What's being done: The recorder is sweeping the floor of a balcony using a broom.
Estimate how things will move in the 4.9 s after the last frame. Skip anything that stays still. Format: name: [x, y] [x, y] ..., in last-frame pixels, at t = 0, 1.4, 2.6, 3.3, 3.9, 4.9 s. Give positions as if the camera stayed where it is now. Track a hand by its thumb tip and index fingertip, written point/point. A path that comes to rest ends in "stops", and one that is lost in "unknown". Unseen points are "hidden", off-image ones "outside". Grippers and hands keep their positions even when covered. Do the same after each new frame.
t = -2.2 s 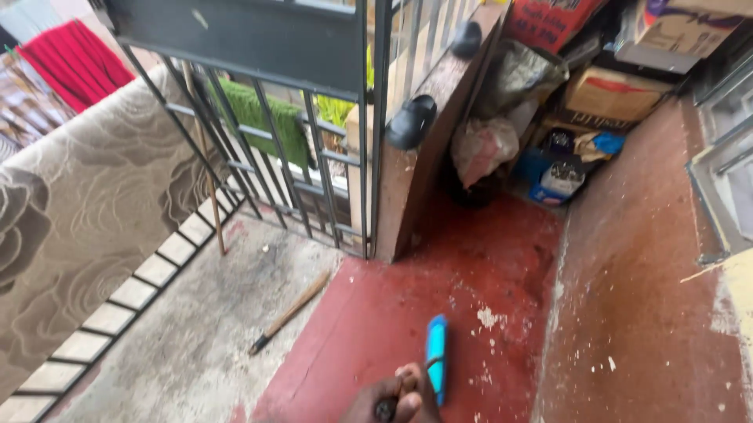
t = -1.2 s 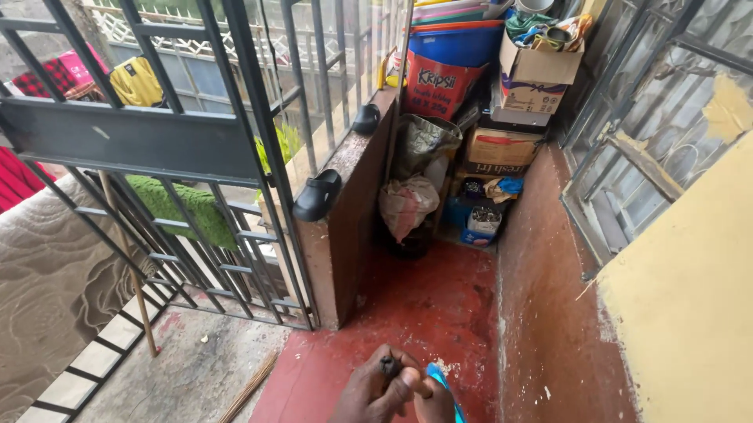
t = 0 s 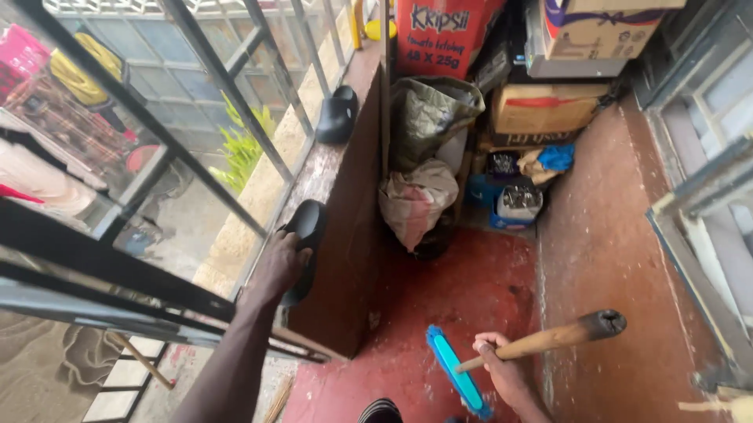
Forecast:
blue broom with wooden handle: [468, 365] [452, 256] [431, 251] [398, 275] [383, 412] outside
black clog shoe: [301, 244] [359, 54] hidden hidden hidden hidden
left hand: [307, 252]/[297, 240] [360, 61]/[355, 48] [461, 216]/[477, 185] [395, 356]/[397, 369] outside outside
right hand: [479, 345]/[476, 341] [481, 254]/[482, 255] [436, 256]/[435, 257] [385, 325]/[387, 322] outside outside

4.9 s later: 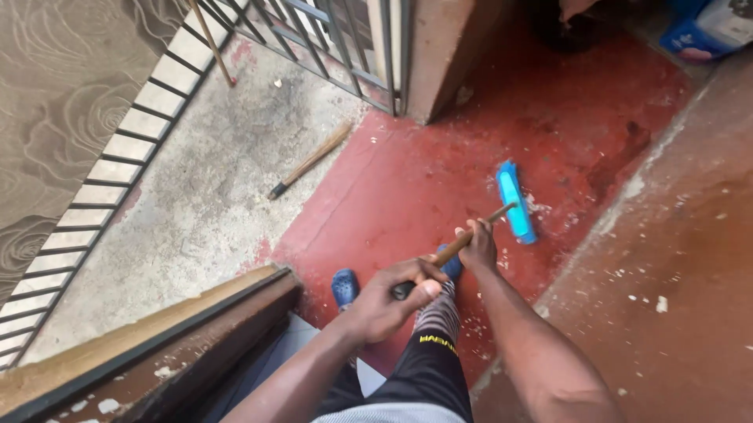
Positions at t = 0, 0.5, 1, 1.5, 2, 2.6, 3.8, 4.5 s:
blue broom with wooden handle: [504, 209] [209, 177] [426, 287] [307, 241] [504, 350] [446, 323] [212, 304] [384, 378]
left hand: [426, 286]/[420, 293] [162, 298]/[148, 309] [332, 326]/[327, 341] [188, 403]/[182, 408] [420, 407]/[407, 417] outside outside outside
right hand: [455, 225]/[468, 216] [207, 197]/[207, 189] [396, 274]/[406, 271] [252, 231]/[262, 225] [436, 312]/[444, 310] [347, 297]/[360, 289] [220, 296]/[232, 291] [328, 322]/[333, 326]

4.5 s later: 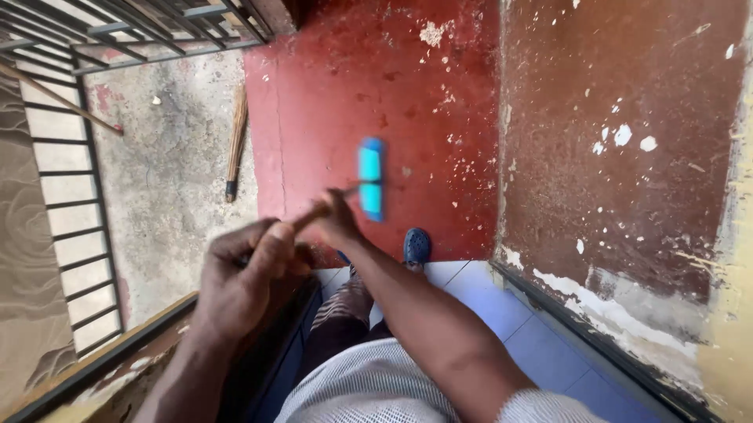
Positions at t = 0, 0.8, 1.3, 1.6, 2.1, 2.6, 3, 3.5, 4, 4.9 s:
blue broom with wooden handle: [362, 184] [466, 196] [365, 164] [381, 188] [394, 190] [385, 204] [377, 217] [366, 221] [219, 243] [424, 216]
left hand: [304, 231]/[321, 251] [380, 232]/[394, 246] [361, 235]/[362, 257] [389, 238]/[386, 266] [395, 233]/[394, 259] [369, 239]/[367, 269] [366, 240]/[366, 267] [342, 241]/[344, 268] [338, 275]/[327, 291] [376, 244]/[374, 264]
right hand: [309, 206]/[318, 209] [397, 205]/[407, 209] [324, 182]/[333, 195] [363, 187]/[368, 202] [364, 180]/[372, 197] [349, 204]/[360, 210] [351, 188]/[353, 198] [339, 192]/[346, 201] [235, 247]/[248, 248] [387, 220]/[391, 225]

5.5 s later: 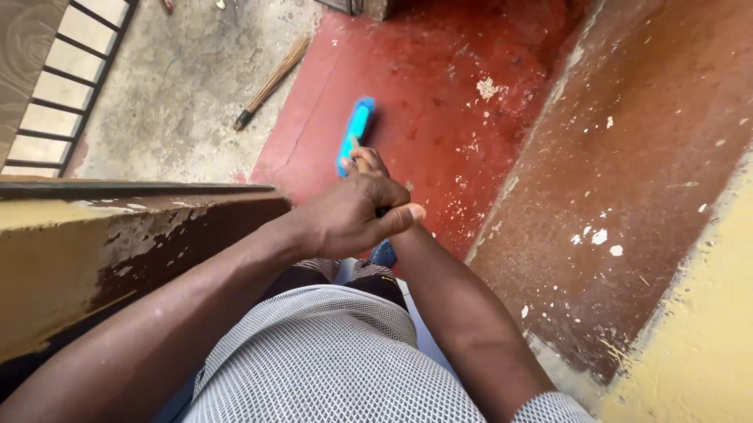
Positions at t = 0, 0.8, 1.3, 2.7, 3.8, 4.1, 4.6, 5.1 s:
blue broom with wooden handle: [354, 139] [383, 165] [370, 212] [406, 196] [464, 213] [499, 224] [522, 204] [528, 196]
left hand: [418, 213]/[388, 224] [386, 183]/[376, 207] [409, 183]/[375, 203] [383, 179]/[385, 198] [531, 313]/[551, 286] [544, 300]/[546, 291] [550, 250]/[546, 242] [549, 160]/[545, 159]
right hand: [346, 167]/[348, 157] [352, 183]/[357, 190] [386, 156]/[369, 155] [369, 182]/[365, 189] [469, 212]/[467, 206] [540, 208]/[534, 208] [575, 198]/[570, 199] [586, 197]/[577, 200]

